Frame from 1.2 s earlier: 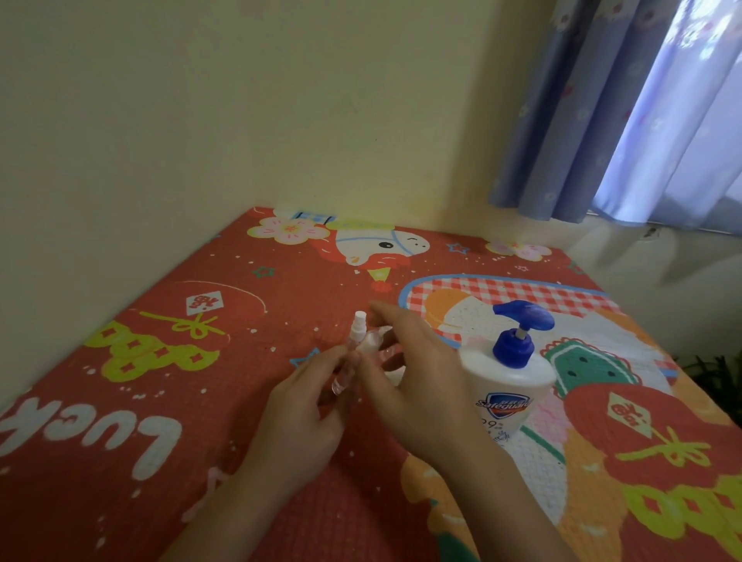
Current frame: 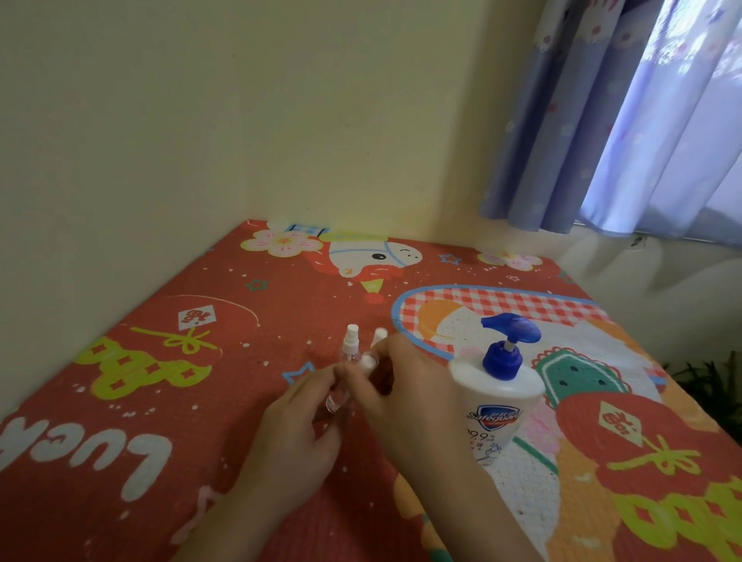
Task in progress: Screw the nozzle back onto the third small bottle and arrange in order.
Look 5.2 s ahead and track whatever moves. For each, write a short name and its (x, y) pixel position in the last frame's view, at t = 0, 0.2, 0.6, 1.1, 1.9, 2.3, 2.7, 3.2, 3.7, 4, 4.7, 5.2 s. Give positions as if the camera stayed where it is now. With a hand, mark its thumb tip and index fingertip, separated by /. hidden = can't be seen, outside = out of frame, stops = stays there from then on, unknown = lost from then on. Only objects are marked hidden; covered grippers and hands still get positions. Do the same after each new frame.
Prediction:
small clear spray bottle: (348, 387) (349, 382) (350, 384) (348, 384) (350, 384) (348, 380) (344, 381) (336, 369) (321, 354) stops
left hand: (345, 407)/(355, 368) (348, 406)/(356, 368) (345, 408)/(361, 364) (351, 404)/(356, 357) (352, 406)/(351, 353) (346, 404)/(349, 368) (346, 405)/(342, 350) (341, 381)/(343, 354) (332, 370)/(334, 356) (331, 367)/(331, 346) (332, 368)/(332, 349) (332, 371)/(331, 342)
right hand: (344, 363)/(367, 366) (343, 370)/(349, 332) (342, 368)/(362, 368) (359, 374)/(343, 342) (355, 376)/(343, 337) (354, 370)/(350, 329) (350, 378)/(341, 328) (344, 368)/(354, 314) (346, 418)/(348, 420) (344, 420)/(342, 421) (343, 426)/(335, 423) (343, 429)/(339, 424)

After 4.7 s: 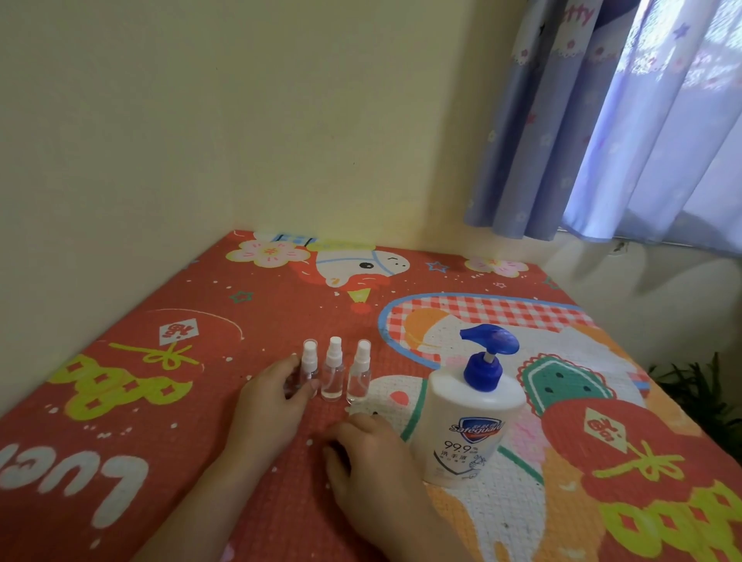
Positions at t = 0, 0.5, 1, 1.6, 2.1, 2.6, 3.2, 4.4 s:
white soap bottle with blue pump: (471, 415) (471, 415) (471, 415) (471, 415) (470, 415) (468, 406) (445, 373) (419, 359)
left hand: (316, 381)/(316, 362) (316, 384)/(315, 354) (304, 367)/(301, 386) (417, 427)/(422, 401) (441, 447)/(438, 401) (442, 436)/(443, 400) (369, 396)/(374, 390) (328, 401)/(335, 401)
right hand: (326, 441)/(318, 438) (326, 444)/(322, 439) (350, 446)/(340, 440) (431, 463)/(420, 451) (470, 453)/(496, 468) (450, 449)/(477, 400) (434, 408)/(458, 370) (418, 388)/(438, 357)

